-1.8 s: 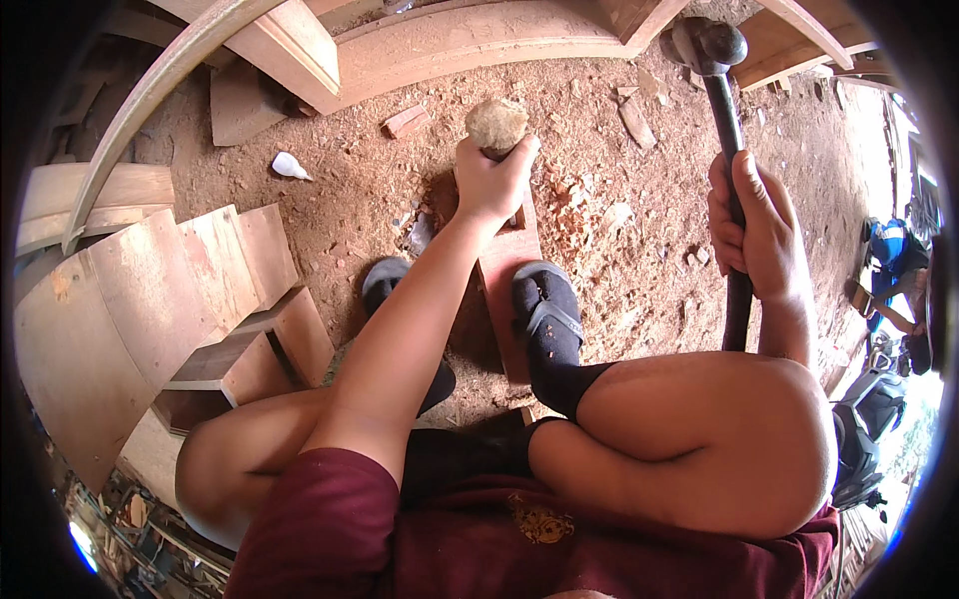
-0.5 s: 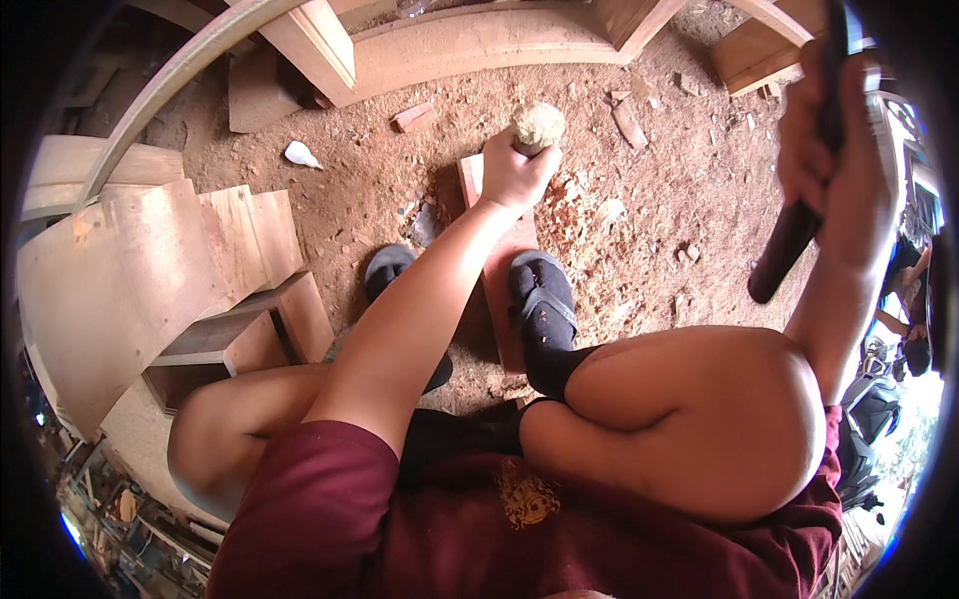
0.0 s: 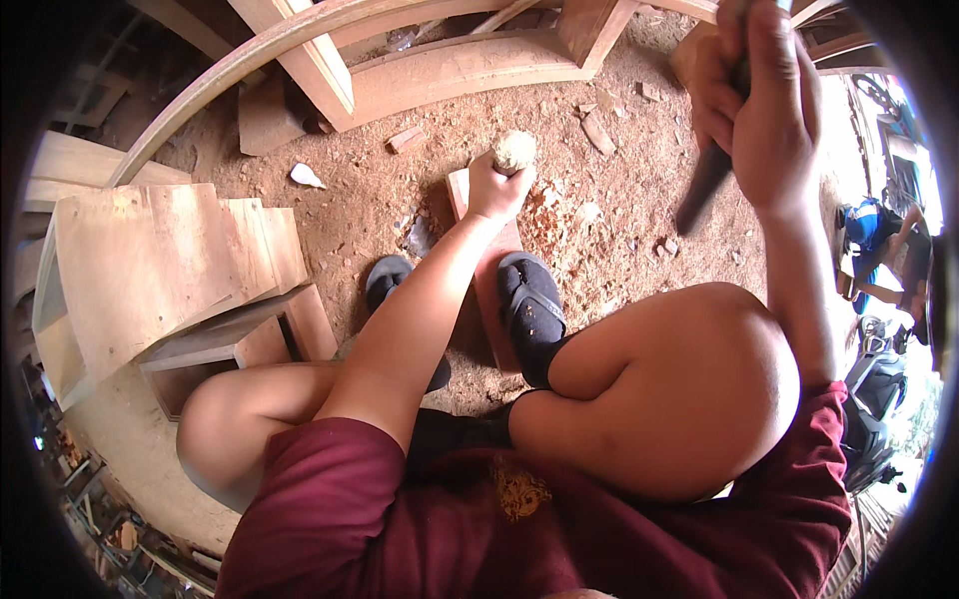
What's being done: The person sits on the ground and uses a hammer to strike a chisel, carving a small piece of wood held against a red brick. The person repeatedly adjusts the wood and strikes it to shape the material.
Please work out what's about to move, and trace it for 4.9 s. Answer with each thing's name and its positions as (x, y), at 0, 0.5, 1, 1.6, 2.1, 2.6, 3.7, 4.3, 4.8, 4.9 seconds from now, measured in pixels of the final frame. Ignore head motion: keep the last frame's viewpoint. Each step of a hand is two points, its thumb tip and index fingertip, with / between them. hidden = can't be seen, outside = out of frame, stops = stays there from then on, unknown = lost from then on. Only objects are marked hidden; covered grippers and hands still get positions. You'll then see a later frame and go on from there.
black-handled hammer: (745, 72) (619, 172) (627, 180) (754, 78) (765, 103) (624, 196) (599, 188) (644, 164) (648, 133) (654, 129)
chisel with a mushroomed handle: (511, 162) (548, 259) (495, 152) (518, 174) (521, 175) (551, 262) (509, 177) (478, 149) (502, 156) (496, 154)
left hand: (528, 162)/(526, 156) (569, 267)/(564, 259) (525, 144)/(521, 157) (536, 172)/(534, 166) (543, 175)/(538, 163) (577, 270)/(568, 266) (525, 167)/(522, 166) (501, 143)/(499, 155) (517, 150)/(515, 158) (514, 149)/(511, 157)
right hand: (667, 49)/(658, 94) (618, 166)/(619, 196) (627, 175)/(626, 206) (730, 72)/(695, 120) (712, 74)/(671, 102) (620, 188)/(620, 216) (589, 196)/(607, 202) (634, 168)/(629, 178) (651, 126)/(635, 157) (656, 123)/(642, 156)

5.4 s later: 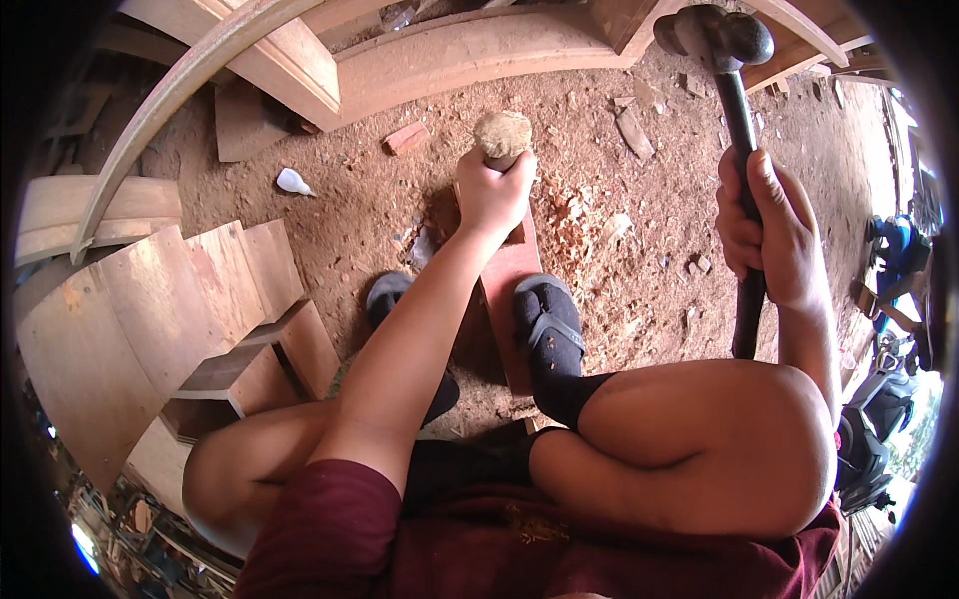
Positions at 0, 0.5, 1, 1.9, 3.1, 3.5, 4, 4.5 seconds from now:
black-handled hammer: (745, 150) (745, 170) (620, 187) (694, 178) (754, 157) (646, 247) (651, 210) (668, 216)
chisel with a mushroomed handle: (501, 153) (540, 173) (510, 170) (486, 155) (543, 198) (550, 198) (555, 209) (499, 155)
left hand: (521, 146)/(525, 173) (558, 176)/(558, 175) (541, 168)/(536, 175) (522, 147)/(520, 172) (571, 203)/(562, 191) (571, 203)/(567, 207) (577, 218)/(574, 207) (537, 163)/(531, 175)
right hand: (753, 150)/(726, 186) (734, 86)/(718, 138) (615, 198)/(631, 212) (694, 170)/(683, 203) (771, 155)/(735, 193) (678, 240)/(675, 227) (643, 220)/(646, 242) (668, 216)/(661, 244)

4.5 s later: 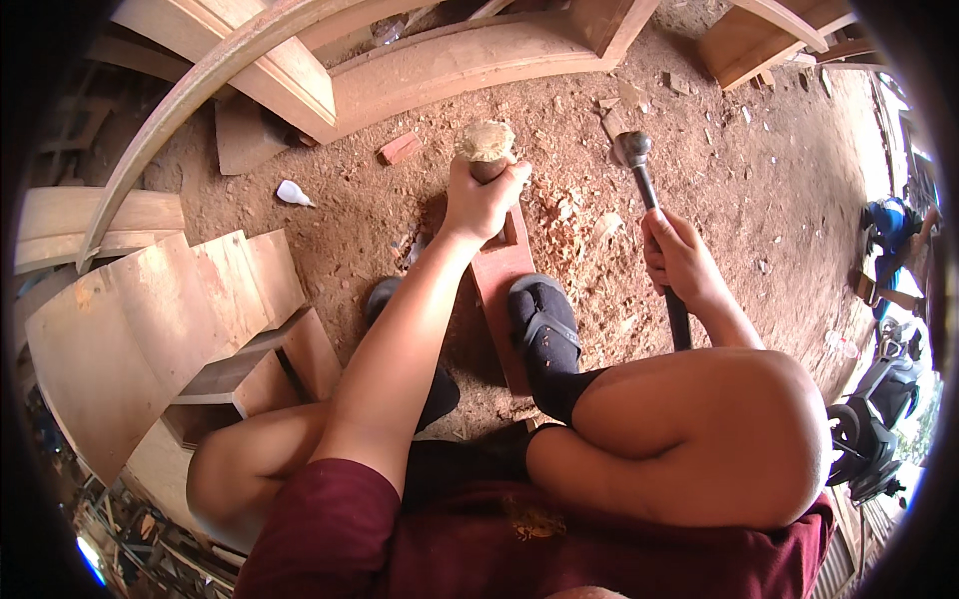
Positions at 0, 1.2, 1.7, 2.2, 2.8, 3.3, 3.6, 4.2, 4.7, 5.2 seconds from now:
black-handled hammer: (653, 210) (600, 181) (636, 220) (609, 258) hidden (186, 119) outside outside outside (221, 51)
chisel with a mushroomed handle: (487, 160) (508, 190) (507, 191) (500, 153) (302, 300) (108, 185) (135, 112) (221, 27) (190, 93) (139, 151)
reddish mortised wood block: (502, 276) (502, 276) (502, 276) (502, 276) (502, 276) (502, 276) (505, 270) (573, 255) (528, 278) (506, 286)
left hand: (523, 166)/(518, 178) (533, 187)/(533, 196) (532, 195)/(533, 189) (534, 155)/(522, 174) unknown
right hand: (653, 210)/(648, 238) (600, 182)/(624, 192) (628, 228)/(637, 244) (604, 262)/(601, 277) (930, 263)/(910, 167) (531, 173)/(621, 127) (477, 295)/(514, 248) (596, 236)/(599, 229) (515, 269)/(556, 238) (483, 302)/(518, 254)

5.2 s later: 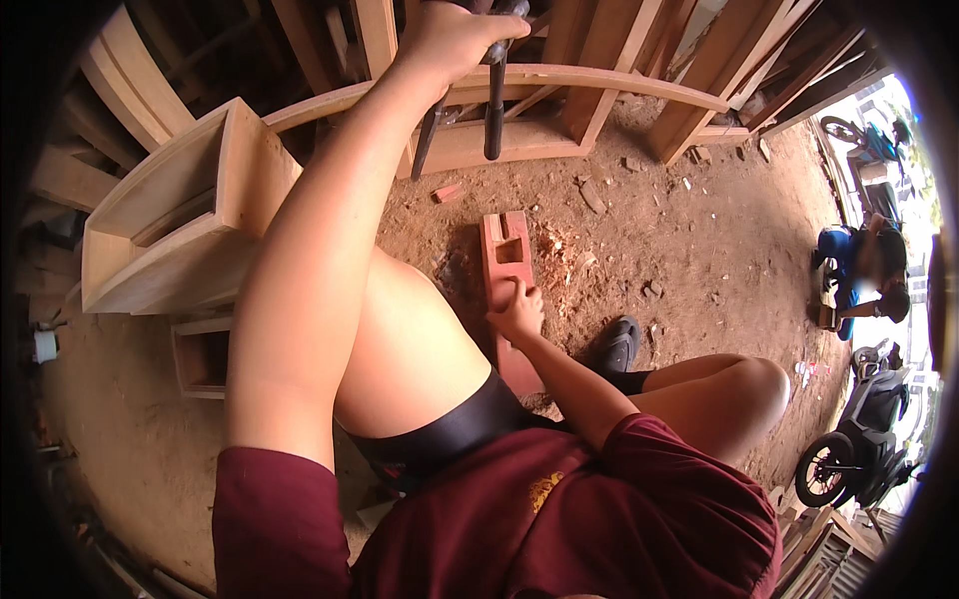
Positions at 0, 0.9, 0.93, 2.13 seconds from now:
black-handled hammer: (496, 78) (737, 154) (751, 152) (578, 284)
chisel with a mushroomed handle: (444, 84) (533, 104) (527, 104) (506, 200)
left hand: (528, 21)/(515, 28) (607, 31)/(581, 56) (597, 29)/(569, 55) (524, 184)/(516, 195)
right hand: (493, 317)/(521, 281) (714, 160)/(707, 160) (726, 151)/(718, 150) (572, 288)/(575, 300)

